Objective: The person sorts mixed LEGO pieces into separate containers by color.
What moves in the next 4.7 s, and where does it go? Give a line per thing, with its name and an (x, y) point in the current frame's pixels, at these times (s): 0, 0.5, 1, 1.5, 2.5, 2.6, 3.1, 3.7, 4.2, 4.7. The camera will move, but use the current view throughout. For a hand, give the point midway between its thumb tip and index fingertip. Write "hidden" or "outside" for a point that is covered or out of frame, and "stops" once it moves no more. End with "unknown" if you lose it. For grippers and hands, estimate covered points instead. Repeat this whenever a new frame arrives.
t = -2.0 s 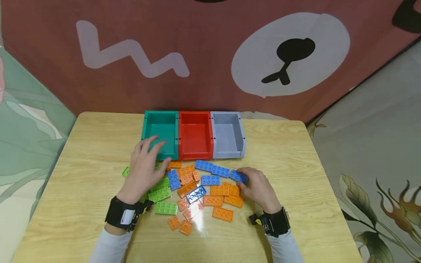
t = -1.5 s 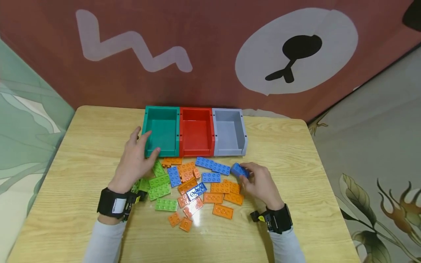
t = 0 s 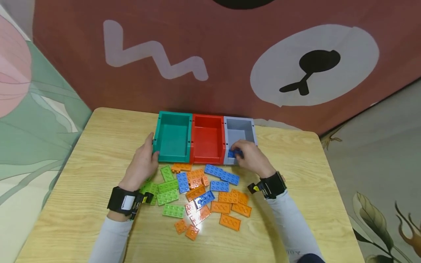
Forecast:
blue LEGO plate: (230, 178) (230, 178) (229, 177) (230, 177) (239, 153) (239, 150) (236, 146) (236, 147) (237, 150) (236, 153)
right hand: (235, 154) (234, 155) (234, 176) (230, 181) (241, 155) (240, 153) (235, 147) (233, 149) (235, 152) (227, 172)

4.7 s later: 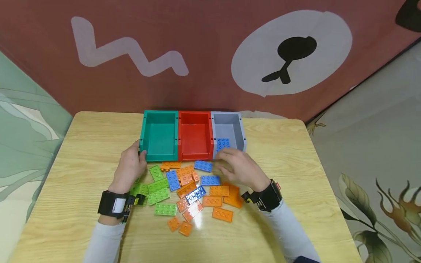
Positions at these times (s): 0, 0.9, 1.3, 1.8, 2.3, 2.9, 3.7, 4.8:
blue LEGO plate: (210, 180) (211, 180) (225, 165) (225, 147) (225, 138) (222, 137) (222, 140) (222, 141)
right hand: (216, 166) (209, 181) (222, 167) (223, 149) (223, 140) (219, 138) (221, 138) (198, 194)

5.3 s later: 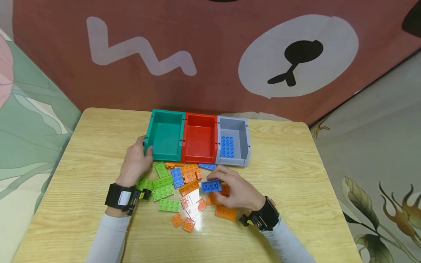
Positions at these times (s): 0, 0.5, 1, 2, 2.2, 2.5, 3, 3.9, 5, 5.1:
blue LEGO brick: (211, 186) (225, 182) (237, 167) (231, 135) (229, 134) stops
blue LEGO plate: (207, 167) (207, 167) (207, 167) (207, 167) (207, 167) (207, 167) (207, 167) (206, 166) (227, 158) (228, 155)
right hand: (212, 189) (225, 179) (236, 166) (230, 137) (228, 135) (225, 134) (226, 137) (210, 171) (229, 164) (231, 161)

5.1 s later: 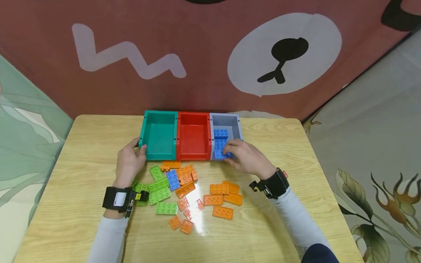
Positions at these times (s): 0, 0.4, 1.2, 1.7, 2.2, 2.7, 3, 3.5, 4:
blue LEGO plate: (223, 154) (222, 143) (220, 142) (217, 139) stops
blue LEGO plate: (173, 180) (173, 180) (173, 180) (173, 180) (172, 179) (172, 183) (171, 183) (185, 171) (215, 151)
right hand: (226, 160) (225, 149) (220, 144) (180, 172) (170, 182) (171, 184) (170, 184) (183, 175) (213, 155)

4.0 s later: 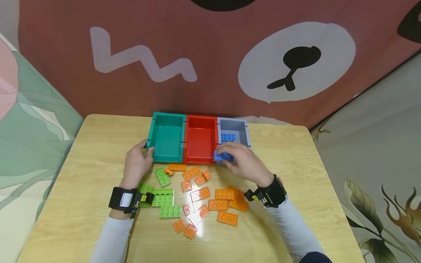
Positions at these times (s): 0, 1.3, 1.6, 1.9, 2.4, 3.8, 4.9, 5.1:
orange LEGO plate: (224, 194) (224, 194) (224, 194) (223, 193) (223, 188) (196, 150) stops
right hand: (221, 159) (226, 154) (227, 164) (223, 192) (224, 191) (197, 152) (209, 162) (217, 170)

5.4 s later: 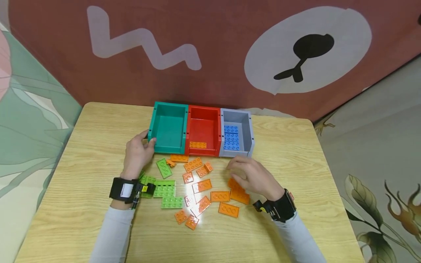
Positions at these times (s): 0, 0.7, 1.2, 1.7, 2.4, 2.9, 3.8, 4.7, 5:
orange LEGO plate: (236, 184) (237, 181) (232, 172) (214, 153) (199, 135) stops
right hand: (229, 175) (237, 184) (232, 176) (215, 159) (200, 141) (197, 141) (203, 148) (237, 194) (238, 196)

